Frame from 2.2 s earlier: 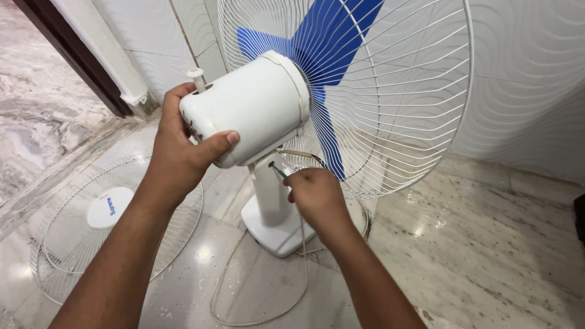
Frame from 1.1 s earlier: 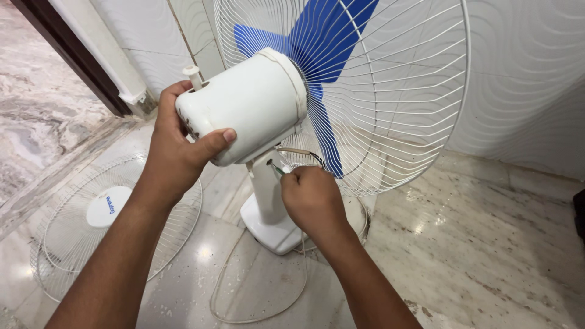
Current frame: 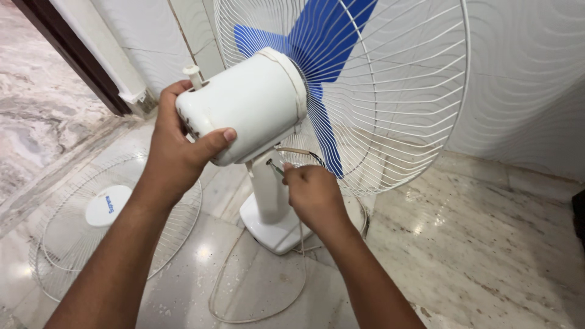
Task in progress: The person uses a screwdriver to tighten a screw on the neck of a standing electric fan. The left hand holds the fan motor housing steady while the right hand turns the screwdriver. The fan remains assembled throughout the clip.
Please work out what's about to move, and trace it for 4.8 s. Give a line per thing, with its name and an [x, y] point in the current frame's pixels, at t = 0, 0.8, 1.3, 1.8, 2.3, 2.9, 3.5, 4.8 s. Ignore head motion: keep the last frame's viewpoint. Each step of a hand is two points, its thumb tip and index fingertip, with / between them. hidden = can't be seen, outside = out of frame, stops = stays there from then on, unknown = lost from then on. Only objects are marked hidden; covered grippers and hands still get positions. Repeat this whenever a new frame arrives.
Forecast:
right hand: [287, 167]/[286, 187] [288, 179]/[294, 183] [289, 174]/[281, 186] [288, 181]/[290, 183] [290, 180]/[291, 179] [295, 185]/[290, 174] [291, 170]/[285, 183] [293, 179]/[286, 175]

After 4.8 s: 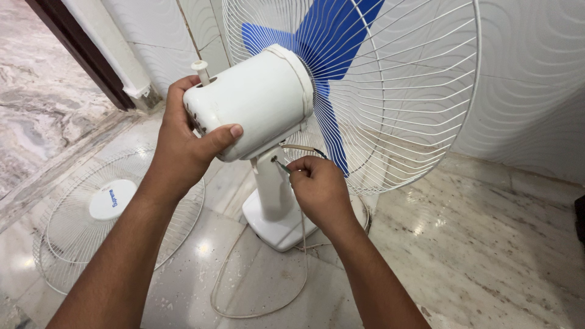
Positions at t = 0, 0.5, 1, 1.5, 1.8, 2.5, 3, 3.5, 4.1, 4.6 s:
right hand: [297, 176]/[290, 173] [294, 174]/[290, 178] [294, 177]/[290, 188] [289, 175]/[287, 183] [295, 171]/[286, 182] [286, 173]/[290, 182] [296, 174]/[289, 180] [289, 171]/[289, 177] [292, 172]/[285, 171] [290, 181]/[288, 169]

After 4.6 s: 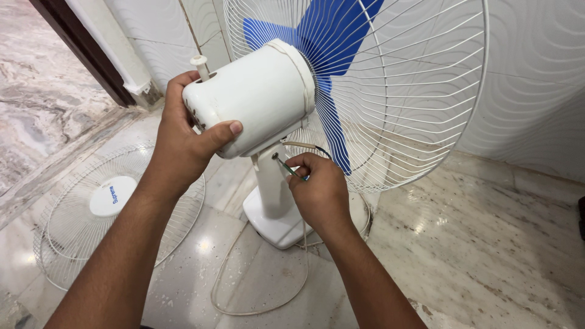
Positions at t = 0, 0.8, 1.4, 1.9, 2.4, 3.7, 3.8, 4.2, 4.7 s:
right hand: [291, 179]/[289, 166] [296, 183]/[286, 169] [300, 186]/[289, 173] [298, 188]/[292, 170] [297, 175]/[297, 160] [302, 171]/[298, 159] [300, 176]/[298, 160] [295, 179]/[296, 160] [305, 169]/[302, 162]

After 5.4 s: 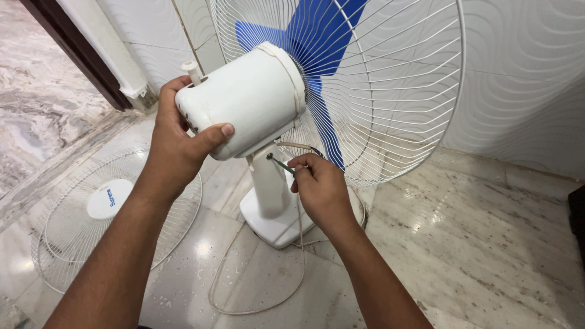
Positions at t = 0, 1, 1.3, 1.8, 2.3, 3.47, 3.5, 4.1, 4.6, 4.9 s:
green-handled screwdriver: [289, 169] [290, 169] [288, 169] [290, 170] [291, 172] [303, 157] [302, 157] [292, 154] [294, 150] [292, 165]
right hand: [299, 166]/[289, 165] [298, 175]/[293, 163] [296, 167]/[293, 165] [300, 169]/[292, 164] [298, 164]/[290, 163] [277, 166]/[294, 178] [275, 167]/[290, 177] [265, 159]/[276, 165] [274, 158]/[282, 164] [303, 170]/[293, 181]

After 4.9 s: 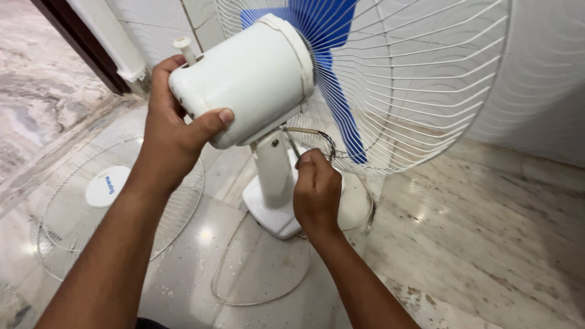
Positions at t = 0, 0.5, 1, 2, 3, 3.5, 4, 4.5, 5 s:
green-handled screwdriver: [297, 153] [297, 165] [299, 162] [296, 154] [302, 160] [291, 157] stops
right hand: [309, 158]/[298, 170] [302, 165]/[300, 177] [306, 158]/[297, 169] [307, 157]/[305, 147] [285, 152]/[298, 151] [296, 155]/[298, 173] [290, 154]/[296, 172] [291, 156]/[296, 170] [290, 155]/[294, 167]

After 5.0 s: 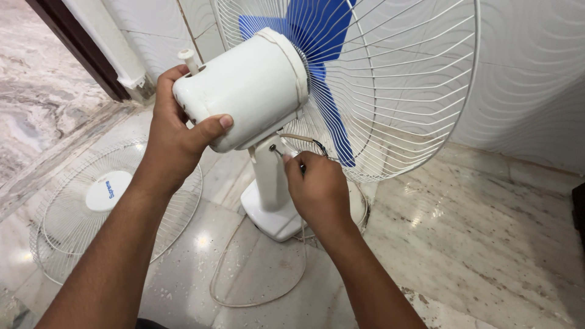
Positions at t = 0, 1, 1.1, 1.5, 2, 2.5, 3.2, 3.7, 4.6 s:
right hand: [288, 159]/[292, 171] [294, 166]/[294, 163] [295, 166]/[295, 163] [300, 168]/[295, 161] [303, 149]/[296, 156] [294, 164]/[296, 161] [292, 170]/[293, 169] [291, 156]/[289, 174] [289, 163]/[291, 174]

